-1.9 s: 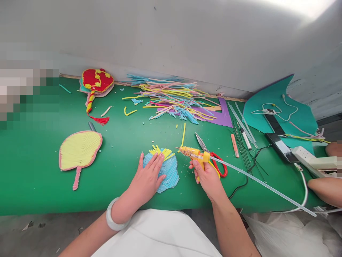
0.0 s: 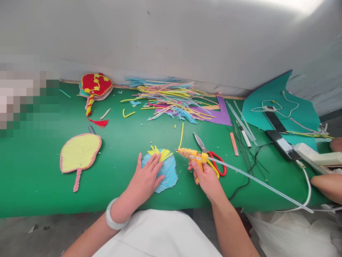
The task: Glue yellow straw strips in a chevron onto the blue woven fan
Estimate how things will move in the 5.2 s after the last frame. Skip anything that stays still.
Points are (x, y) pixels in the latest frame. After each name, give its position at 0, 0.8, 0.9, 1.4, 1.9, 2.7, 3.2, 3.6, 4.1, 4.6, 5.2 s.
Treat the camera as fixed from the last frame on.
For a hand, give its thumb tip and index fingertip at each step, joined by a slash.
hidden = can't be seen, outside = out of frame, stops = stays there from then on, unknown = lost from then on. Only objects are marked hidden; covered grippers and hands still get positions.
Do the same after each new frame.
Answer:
yellow hot glue gun: (194, 156) (220, 136) stops
right hand: (192, 160)/(189, 166) (220, 135)/(218, 144) (222, 136)/(222, 145) (175, 151)/(174, 149) (173, 151)/(172, 152) stops

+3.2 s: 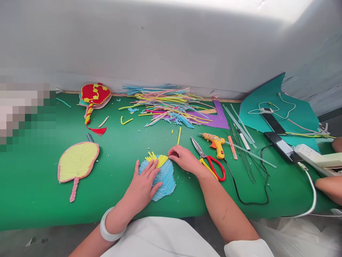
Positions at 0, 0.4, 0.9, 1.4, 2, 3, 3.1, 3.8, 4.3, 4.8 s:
right hand: (170, 157)/(169, 157) (170, 157)/(169, 158) (170, 157)/(170, 157) (170, 157)/(169, 158) (170, 157)/(169, 158) (168, 158)/(169, 157) (168, 158)/(169, 156) (166, 159)/(163, 160) (166, 159)/(162, 159) (164, 165)/(157, 155)

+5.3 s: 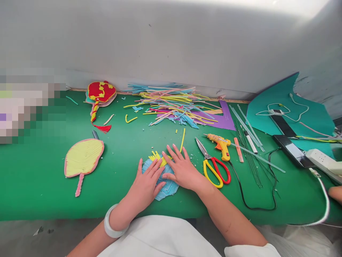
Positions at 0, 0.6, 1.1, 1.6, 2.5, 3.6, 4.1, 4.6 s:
left hand: (164, 181)/(165, 168) (164, 181)/(164, 163) (161, 178)/(161, 161) (161, 178)/(162, 164) (162, 178)/(163, 169) (163, 178)/(164, 169) (162, 179)/(162, 170) (151, 172)/(153, 165)
right hand: (162, 175)/(162, 154) (161, 176)/(162, 154) (162, 176)/(162, 154) (165, 165)/(161, 153) (166, 163)/(162, 153) (166, 163)/(161, 153) (216, 145)/(222, 140) unknown

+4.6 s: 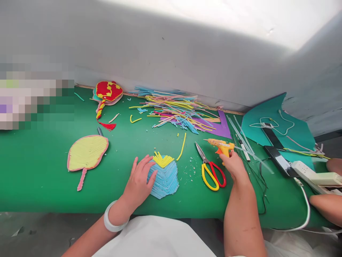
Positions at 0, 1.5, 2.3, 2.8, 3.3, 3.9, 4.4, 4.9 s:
yellow hot glue gun: hidden (168, 161) (167, 163) (170, 165) (171, 166) (168, 164) (172, 166) (173, 168)
left hand: (154, 171)/(156, 164) (152, 171)/(153, 155) stops

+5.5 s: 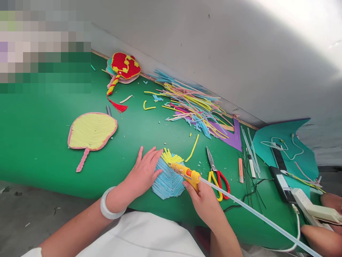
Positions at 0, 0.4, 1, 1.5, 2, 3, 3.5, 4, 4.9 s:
yellow hot glue gun: (188, 173) (192, 175) (213, 170) (208, 170) (205, 170) (211, 172) (242, 161) (239, 159) (234, 157)
right hand: (185, 180)/(184, 180) (189, 182)/(188, 184) (207, 176)/(205, 174) (203, 175)/(201, 176) (200, 177)/(197, 178) (206, 178)/(203, 177) (235, 162)/(230, 162) unknown

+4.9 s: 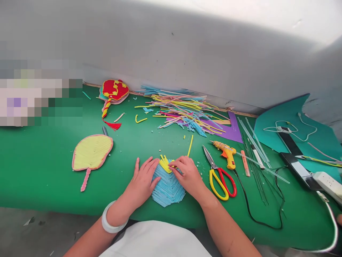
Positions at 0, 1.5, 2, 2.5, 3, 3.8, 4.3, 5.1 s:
left hand: (158, 177)/(161, 161) (159, 176)/(162, 161) (159, 177)/(162, 161) (159, 177)/(162, 161) (158, 176)/(162, 160) (156, 173)/(160, 160) (158, 174)/(162, 160) (157, 168)/(163, 160)

